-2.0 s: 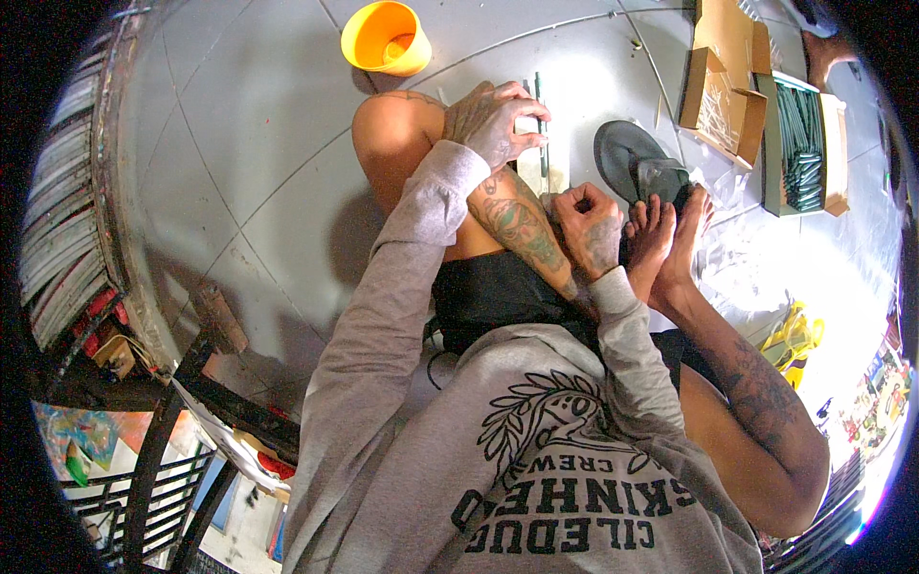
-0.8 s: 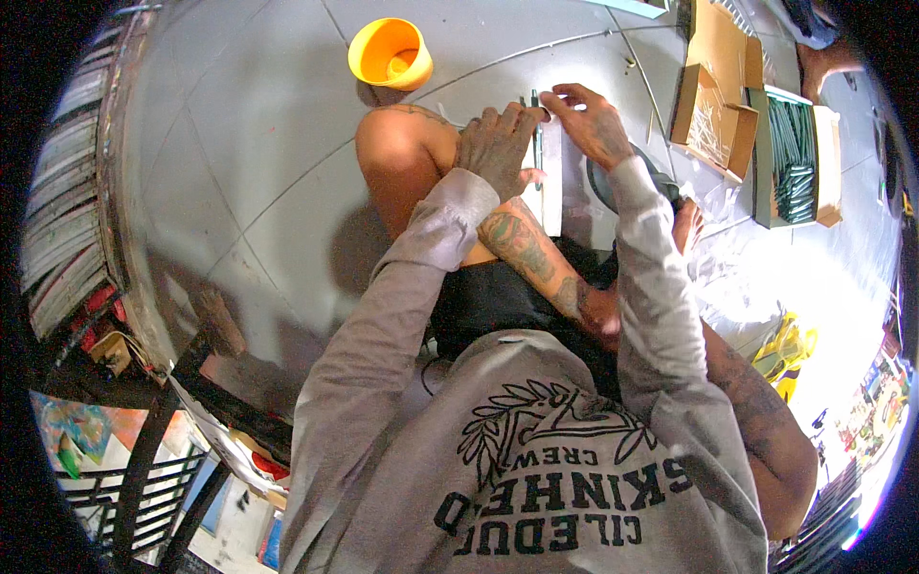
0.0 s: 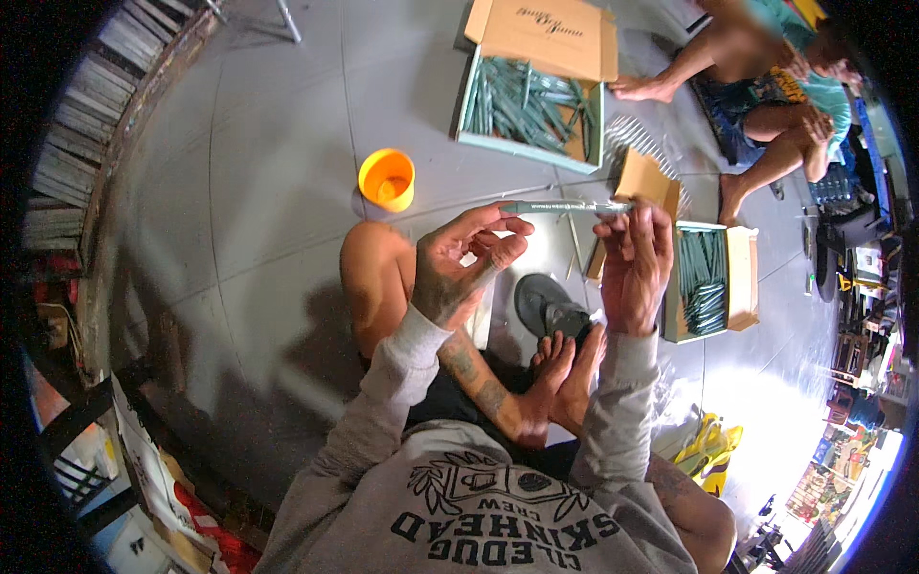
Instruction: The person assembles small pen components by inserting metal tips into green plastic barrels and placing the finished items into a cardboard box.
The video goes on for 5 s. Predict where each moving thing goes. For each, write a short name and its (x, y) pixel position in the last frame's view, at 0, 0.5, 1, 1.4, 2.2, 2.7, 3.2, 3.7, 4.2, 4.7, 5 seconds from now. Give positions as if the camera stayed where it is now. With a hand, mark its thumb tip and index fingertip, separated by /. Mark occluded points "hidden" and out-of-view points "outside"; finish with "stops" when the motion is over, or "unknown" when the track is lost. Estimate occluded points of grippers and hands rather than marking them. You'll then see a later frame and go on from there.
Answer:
green pen with white lettering: (566, 208) (697, 276) (768, 364) (794, 402) (786, 373) (776, 367) (817, 377) (784, 389) (808, 403) (802, 381) (795, 352)
left hand: (518, 246)/(511, 210) (646, 236)/(652, 210) (770, 388)/(769, 350) (834, 398)/(792, 393) (811, 376)/(800, 357) (791, 405)/(788, 384) (807, 428)/(808, 386) (774, 425)/(778, 390) (756, 420)/(786, 402) (762, 408)/(776, 382) (750, 395)/(768, 378)
right hand: (647, 214)/(634, 201) (793, 285)/(748, 237) (774, 397)/(744, 379) (760, 440)/(769, 416) (769, 411)/(760, 376) (741, 427)/(723, 410) (783, 440)/(753, 442) (829, 437)/(833, 394) (818, 460)/(827, 425) (812, 435)/(814, 407) (799, 405)/(806, 378)

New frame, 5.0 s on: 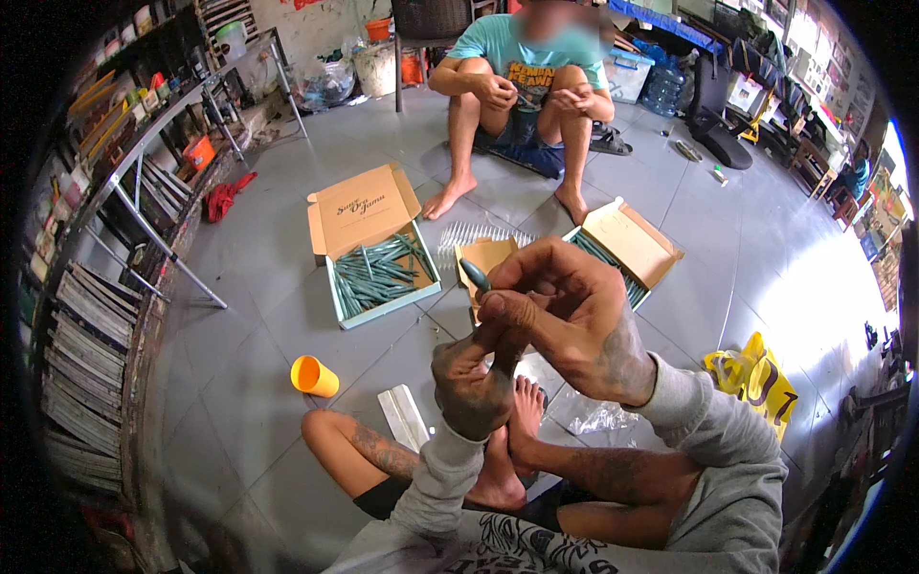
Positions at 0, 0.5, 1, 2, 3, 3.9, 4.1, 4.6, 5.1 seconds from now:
green pen with white lettering: (481, 283) (497, 285) (516, 294) (530, 324) (529, 353) (521, 352) (514, 347) (501, 338) (475, 337)
left hand: (520, 337)/(519, 313) (538, 338)/(539, 318) (542, 342)/(541, 316) (539, 350)/(542, 325) (529, 371)/(549, 377) (517, 365)/(542, 364) (508, 357)/(532, 362) (493, 346)/(518, 345) (464, 343)/(490, 331)
right hand: (497, 308)/(502, 285) (508, 308)/(518, 282) (525, 310)/(525, 291) (526, 317)/(517, 292) (541, 325)/(542, 310) (539, 344)/(537, 322) (533, 358)/(530, 328) (528, 367)/(526, 341) (513, 397)/(493, 348)

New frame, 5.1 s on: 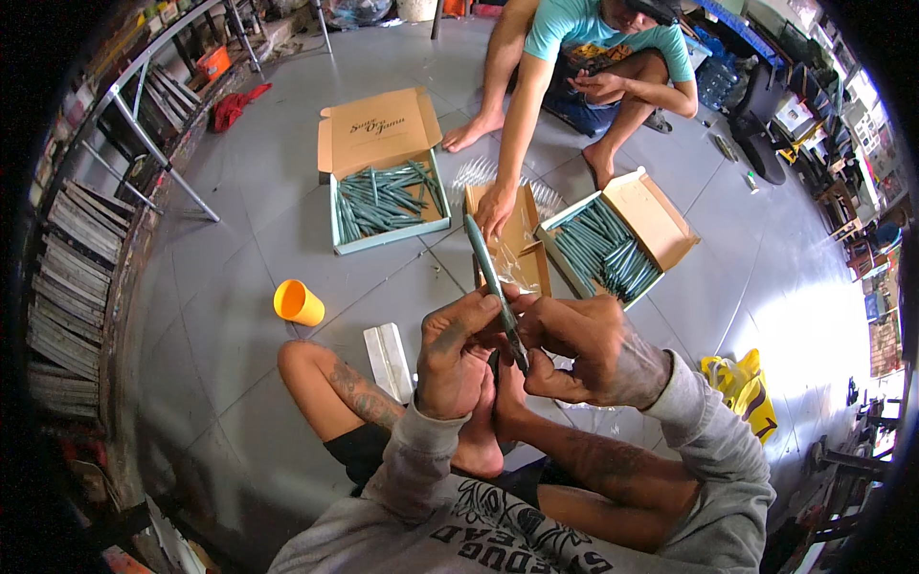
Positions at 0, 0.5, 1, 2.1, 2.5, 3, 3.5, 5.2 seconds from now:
green pen with white lettering: (495, 291) (478, 281) (456, 278) (397, 317) (397, 360) (410, 352) (473, 346) (510, 360)
clear plastic film strip: (518, 349) (502, 339) (487, 345) (611, 402) hidden hidden hidden hidden
small wooden pick: hidden hidden hidden (468, 305) (468, 305) (494, 310) (545, 319) (527, 359)
left hand: (482, 297)/(514, 288) (464, 288)/(491, 277) (441, 278)/(461, 264) (383, 315)/(394, 301) (387, 357)/(396, 347) (405, 361)/(412, 340) (468, 356)/(480, 338) (504, 376)/(516, 347)
right hand: (528, 372)/(516, 310) (528, 374)/(529, 360) (519, 405)/(525, 388) (609, 401)/(619, 403) (552, 357)/(557, 351) (457, 316)/(459, 313) (562, 323)/(542, 304) (549, 364)/(548, 357)

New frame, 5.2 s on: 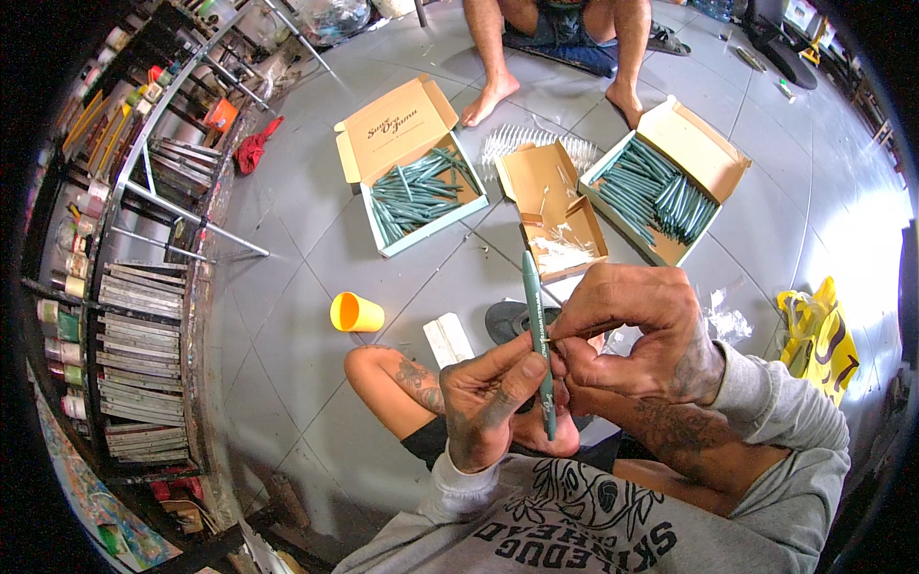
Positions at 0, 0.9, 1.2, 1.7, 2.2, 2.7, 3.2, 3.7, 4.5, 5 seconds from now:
right hand: (580, 342)/(575, 335) (584, 342)/(575, 335) (583, 341)/(574, 334) (571, 348)/(571, 330) (568, 357)/(569, 335) (565, 357)/(574, 340) (566, 358)/(573, 339) (575, 346)/(570, 340) (578, 344)/(572, 338) (571, 356)/(571, 339)

